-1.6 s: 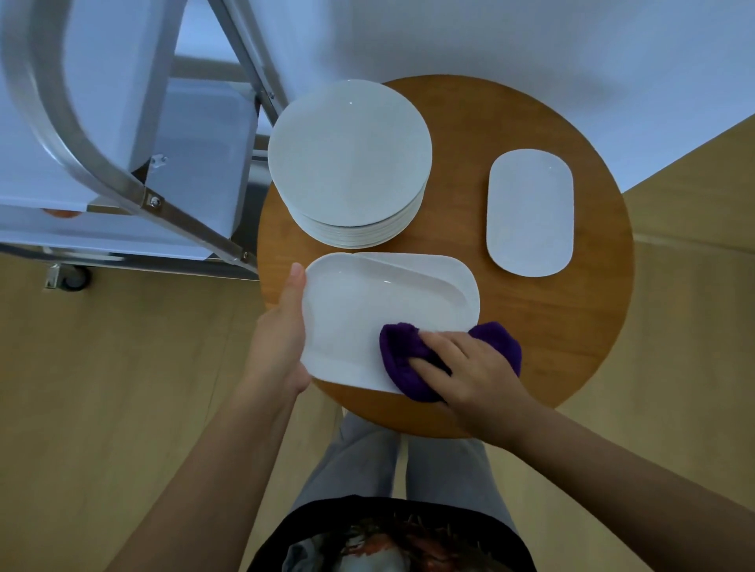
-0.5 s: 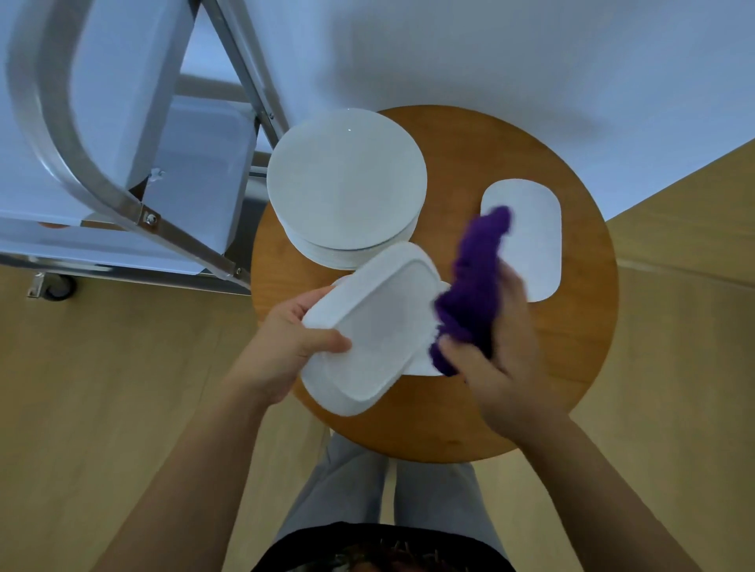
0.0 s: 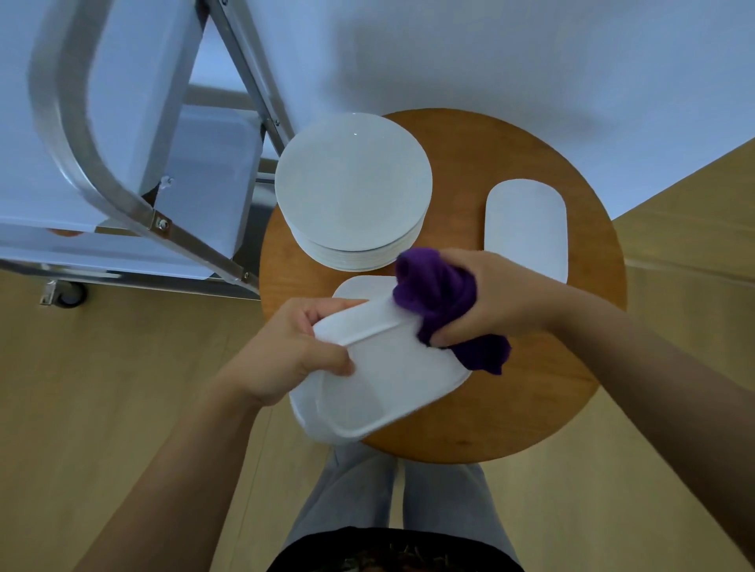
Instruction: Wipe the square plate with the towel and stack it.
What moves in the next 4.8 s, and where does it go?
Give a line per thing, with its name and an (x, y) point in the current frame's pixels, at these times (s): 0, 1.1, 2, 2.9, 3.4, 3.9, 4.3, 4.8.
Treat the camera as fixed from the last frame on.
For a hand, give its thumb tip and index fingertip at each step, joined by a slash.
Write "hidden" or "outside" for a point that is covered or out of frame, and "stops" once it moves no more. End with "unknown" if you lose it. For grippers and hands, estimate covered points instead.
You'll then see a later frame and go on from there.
purple towel: (446, 301) (449, 358) (409, 357) (634, 343) (569, 336) (576, 331) (517, 337) (469, 359)
white rounded rectangular plate: (380, 366) (385, 285) (372, 302) (572, 243) (530, 238) stops
left hand: (352, 371)/(392, 318) (371, 264)/(373, 253) (327, 247)/(368, 249) (534, 268)/(542, 212) (498, 267)/(491, 265) (494, 268)/(473, 244) (370, 310)/(344, 291) (326, 313)/(324, 317)
right hand: (427, 340)/(413, 283) (426, 334)/(464, 317) (413, 389)/(394, 328) (616, 283)/(606, 278) (559, 282)/(553, 290) (574, 287)/(571, 290) (513, 288)/(518, 288) (468, 321)/(483, 318)

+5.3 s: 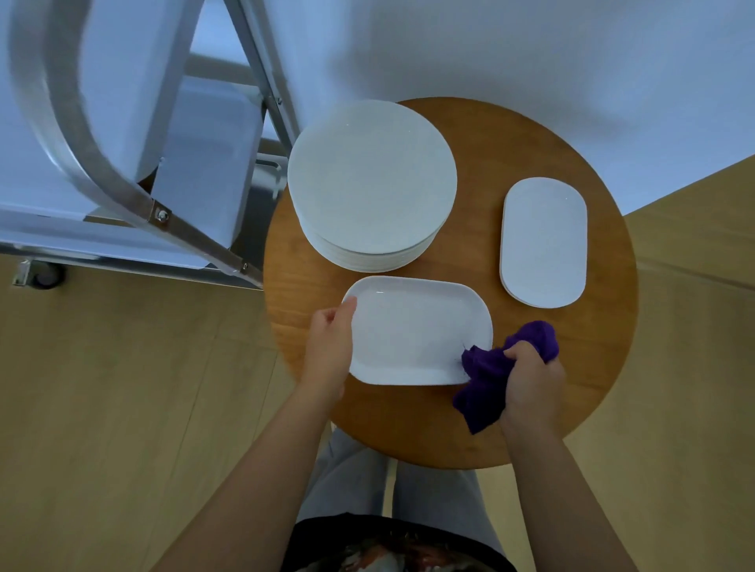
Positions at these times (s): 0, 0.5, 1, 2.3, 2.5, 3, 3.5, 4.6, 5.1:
purple towel: (497, 374) (496, 310) (416, 324) (427, 317) (476, 300) (418, 350) (482, 358) (451, 374) (537, 346)
white rounded rectangular plate: (418, 330) (437, 338) (439, 351) (457, 364) (458, 340) (467, 329) (442, 303) (477, 424) (465, 402)
left hand: (350, 294)/(349, 303) (356, 298)/(379, 302) (340, 288)/(388, 317) (382, 265)/(408, 285) (352, 263)/(381, 301) (354, 285)/(400, 313) (341, 260)/(395, 280) (444, 422)/(463, 356) (429, 406)/(446, 351)
right hand: (503, 348)/(517, 344) (472, 283)/(508, 266) (367, 335)/(366, 297) (413, 336)/(404, 285) (460, 311)/(470, 264) (396, 385)/(394, 324) (463, 365)/(471, 351) (429, 399)/(390, 302) (494, 335)/(494, 291)

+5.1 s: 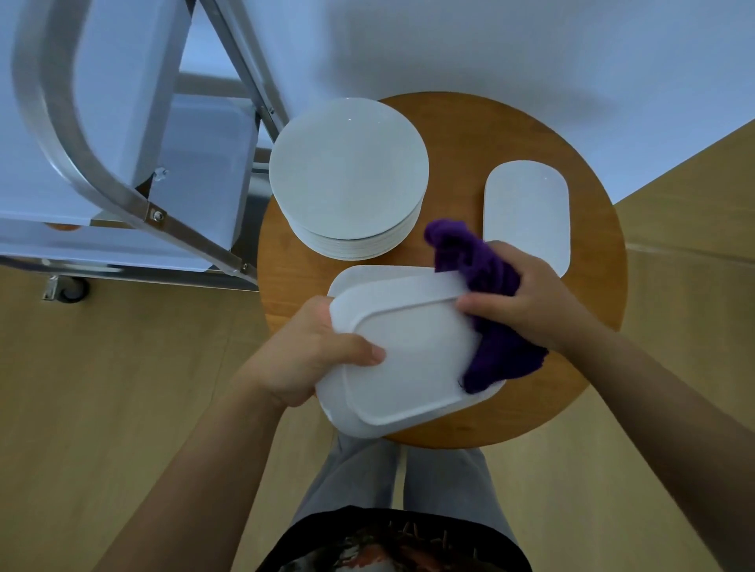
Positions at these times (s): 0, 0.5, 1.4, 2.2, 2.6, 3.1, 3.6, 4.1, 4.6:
purple towel: (493, 307) (490, 330) (452, 307) (618, 278) (619, 259) (626, 269) (582, 264) (472, 315) (453, 305)
white rounded rectangular plate: (413, 354) (435, 325) (433, 248) (548, 219) (511, 225) (518, 225) (529, 219) stops
white rounded rectangular plate: (377, 277) (377, 277) (377, 277) (377, 277) (377, 277) (377, 277) (377, 277) (377, 277) (351, 271)
left hand: (382, 360)/(405, 315) (415, 345)/(422, 295) (406, 246)/(430, 253) (558, 212)/(535, 205) (552, 233)/(524, 204) (567, 227)/(525, 207) (419, 293)/(404, 280) (326, 304)/(323, 300) (336, 274)/(343, 279)
right hand: (450, 298)/(453, 260) (502, 279)/(507, 279) (435, 336)/(449, 289) (622, 251)/(619, 257) (617, 236)/(612, 242) (622, 248)/(620, 254) (570, 248)/(573, 260) (459, 299)/(462, 309) (443, 299)/(453, 285)

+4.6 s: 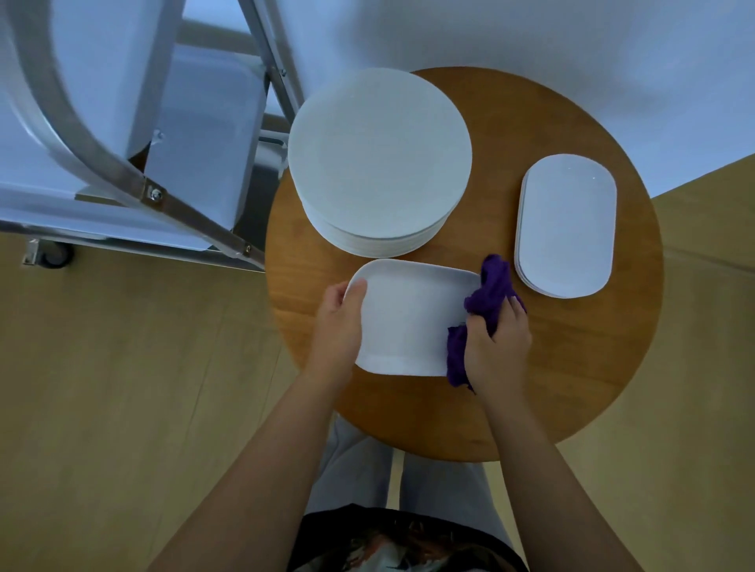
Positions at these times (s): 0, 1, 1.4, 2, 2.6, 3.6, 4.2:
purple towel: (481, 316) (396, 312) (463, 369) (442, 339) (516, 306) (532, 383) (468, 330)
white rounded rectangular plate: (422, 318) (432, 319) (427, 335) (471, 340) (455, 315) (468, 300) (425, 343)
left hand: (358, 275)/(364, 280) (346, 266)/(382, 282) (358, 257)/(384, 286) (403, 262)/(431, 290) (365, 258)/(390, 285) (352, 287)/(407, 290) (423, 364)/(450, 311)
right hand: (472, 309)/(482, 293) (360, 338)/(350, 314) (443, 417)/(437, 392) (387, 379)/(387, 313) (501, 334)/(513, 281) (553, 325)/(539, 293) (438, 389)/(437, 297)

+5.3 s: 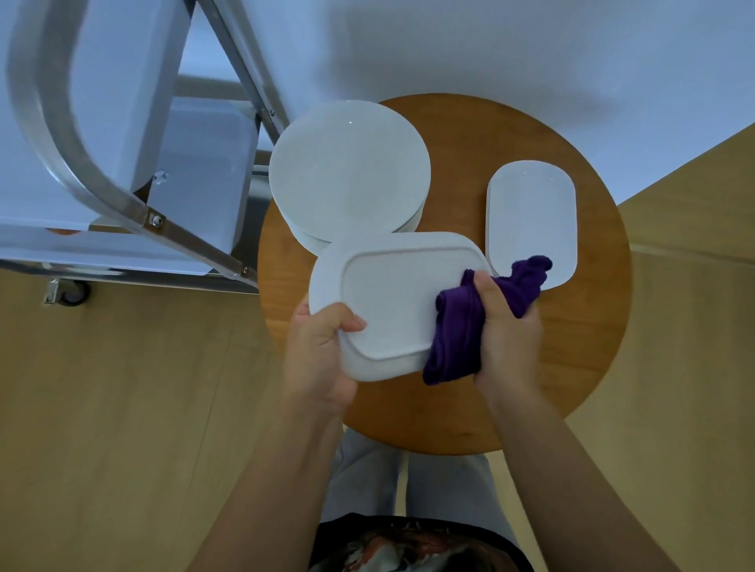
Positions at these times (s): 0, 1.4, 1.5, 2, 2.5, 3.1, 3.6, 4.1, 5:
purple towel: (472, 322) (438, 281) (424, 291) (508, 317) (609, 280) (621, 235) (601, 226) (614, 231) (451, 327)
white rounded rectangular plate: (403, 304) (421, 280) (417, 258) (460, 268) (552, 255) (549, 230) (537, 223) stops
left hand: (366, 328)/(362, 276) (398, 264)/(415, 262) (387, 255)/(409, 256) (434, 258)/(446, 250) (582, 280)/(567, 264) (479, 244)/(474, 251) (484, 249)/(481, 254) (487, 252)/(480, 255) (323, 308)/(326, 315)
right hand: (479, 271)/(498, 271) (418, 274)/(423, 238) (403, 295)/(404, 259) (499, 313)/(492, 286) (590, 220)/(583, 223) (602, 210)/(606, 201) (588, 196)/(602, 187) (601, 214)/(616, 206) (434, 307)/(449, 301)

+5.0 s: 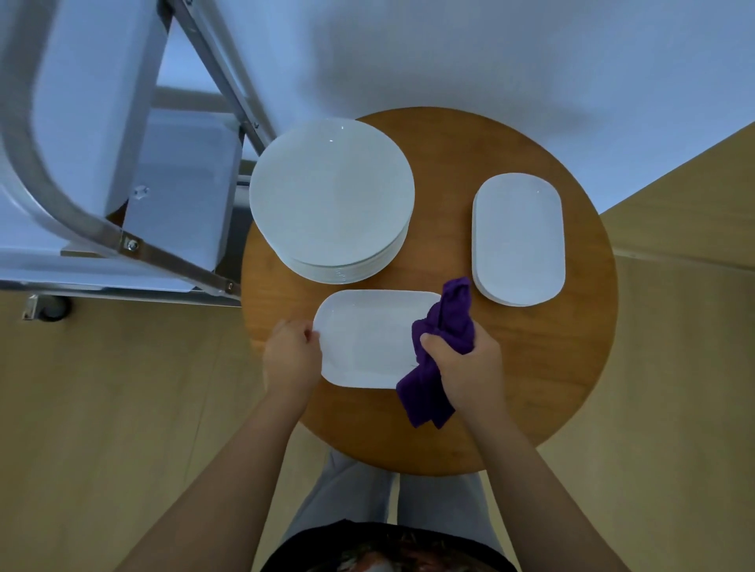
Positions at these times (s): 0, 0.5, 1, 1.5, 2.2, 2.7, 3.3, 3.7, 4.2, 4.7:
purple towel: (436, 351) (417, 345) (339, 330) (408, 306) (445, 330) (420, 357) (411, 267) (403, 320) (409, 327) (519, 392)
white rounded rectangular plate: (385, 339) (386, 340) (398, 336) (374, 341) (393, 320) (385, 298) (385, 313) (379, 294) (361, 281) (382, 309)
left hand: (308, 329)/(311, 336) (315, 305)/(322, 317) (318, 335)/(335, 328) (271, 307)/(317, 308) (308, 296)/(350, 301) (332, 264)/(354, 273) (335, 256)/(368, 256) (314, 256)/(357, 277) (316, 237)/(350, 256) (295, 338)/(324, 274)
right hand: (420, 331)/(434, 325) (389, 353)/(413, 316) (317, 337)/(311, 292) (392, 291)/(420, 247) (433, 302)/(436, 295) (420, 332)/(426, 340) (382, 289)/(370, 251) (357, 359)/(334, 325) (393, 365)/(393, 343) (492, 314)/(478, 284)

